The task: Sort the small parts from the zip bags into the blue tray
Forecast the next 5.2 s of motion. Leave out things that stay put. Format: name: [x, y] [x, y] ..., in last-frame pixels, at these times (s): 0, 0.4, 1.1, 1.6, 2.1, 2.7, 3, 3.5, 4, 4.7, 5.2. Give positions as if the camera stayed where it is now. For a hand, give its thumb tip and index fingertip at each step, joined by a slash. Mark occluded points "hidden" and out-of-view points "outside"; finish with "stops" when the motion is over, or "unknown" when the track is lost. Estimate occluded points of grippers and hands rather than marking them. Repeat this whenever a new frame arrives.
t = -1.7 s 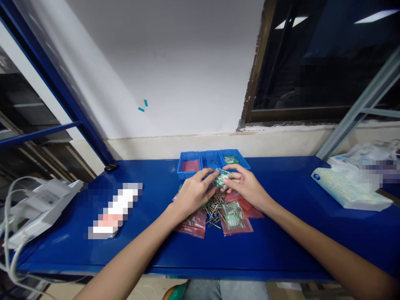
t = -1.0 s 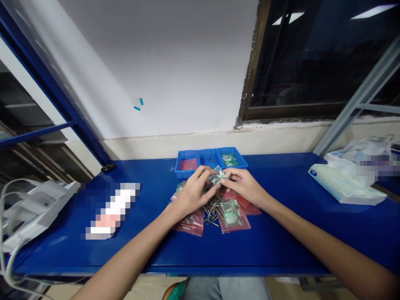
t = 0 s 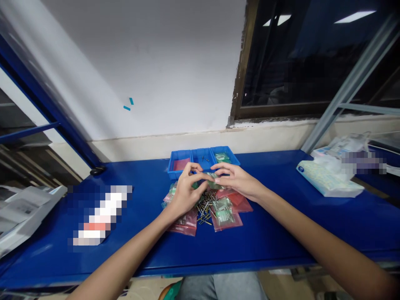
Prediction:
small green zip bag of parts: [210, 181] [226, 156] [221, 160] stops
left hand: [207, 180]/[213, 180] [219, 157]/[224, 148] [203, 161]/[210, 158] [198, 181]/[203, 178] [200, 182]/[204, 179] [207, 187]/[205, 187] [205, 184]/[204, 185] [204, 183]/[209, 179] [204, 182]/[207, 179] [203, 183]/[205, 181] [205, 179]/[207, 179]
right hand: [215, 182]/[212, 171] [226, 157]/[232, 149] [222, 169]/[218, 171] [216, 183]/[214, 187] [214, 183]/[208, 185] [209, 180]/[209, 183] [210, 179]/[210, 183] [207, 182]/[210, 189] [209, 178]/[208, 179] [208, 182]/[208, 186] [210, 180]/[208, 183]

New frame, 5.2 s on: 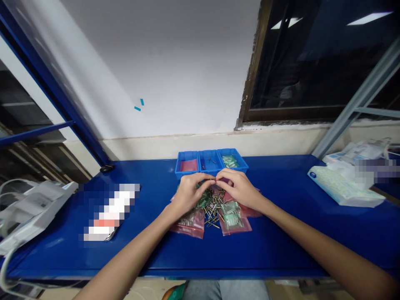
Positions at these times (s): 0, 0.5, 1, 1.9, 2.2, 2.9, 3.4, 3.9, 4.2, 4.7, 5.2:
small metal screw: [215, 180] [222, 162] hidden hidden hidden hidden hidden hidden hidden hidden hidden
left hand: [214, 181]/[216, 180] [200, 174]/[204, 171] [206, 183]/[210, 180] [207, 183]/[210, 181] [208, 182]/[210, 181] [211, 183]/[213, 181] [211, 184]/[211, 183] [211, 185]/[215, 182] [212, 184]/[214, 182] [209, 182]/[214, 176] [212, 182]/[211, 182]
right hand: [219, 181]/[217, 184] [224, 165]/[218, 162] [225, 186]/[220, 190] [225, 186]/[222, 190] [224, 183]/[220, 188] [220, 183]/[218, 185] [214, 184]/[216, 189] [217, 182]/[213, 183] [218, 182]/[216, 186] [218, 180]/[217, 182] [217, 183]/[216, 187]

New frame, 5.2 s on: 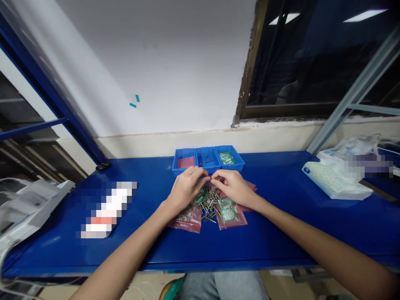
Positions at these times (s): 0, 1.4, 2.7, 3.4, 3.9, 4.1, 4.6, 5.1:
small green zip bag of parts: hidden [195, 185] [197, 178] [209, 176] [208, 173] [208, 172] [208, 172] [206, 169]
left hand: [209, 179]/[207, 178] [192, 169]/[196, 166] [197, 176]/[198, 169] [205, 172]/[208, 174] [205, 176]/[201, 182] [205, 176]/[203, 176] [208, 182]/[207, 168] [202, 176]/[206, 163]
right hand: [213, 179]/[212, 183] [214, 161]/[213, 160] [211, 183]/[209, 186] [216, 176]/[209, 175] [213, 176]/[215, 179] [214, 175]/[216, 177] [212, 177]/[214, 178] [213, 174]/[210, 173]

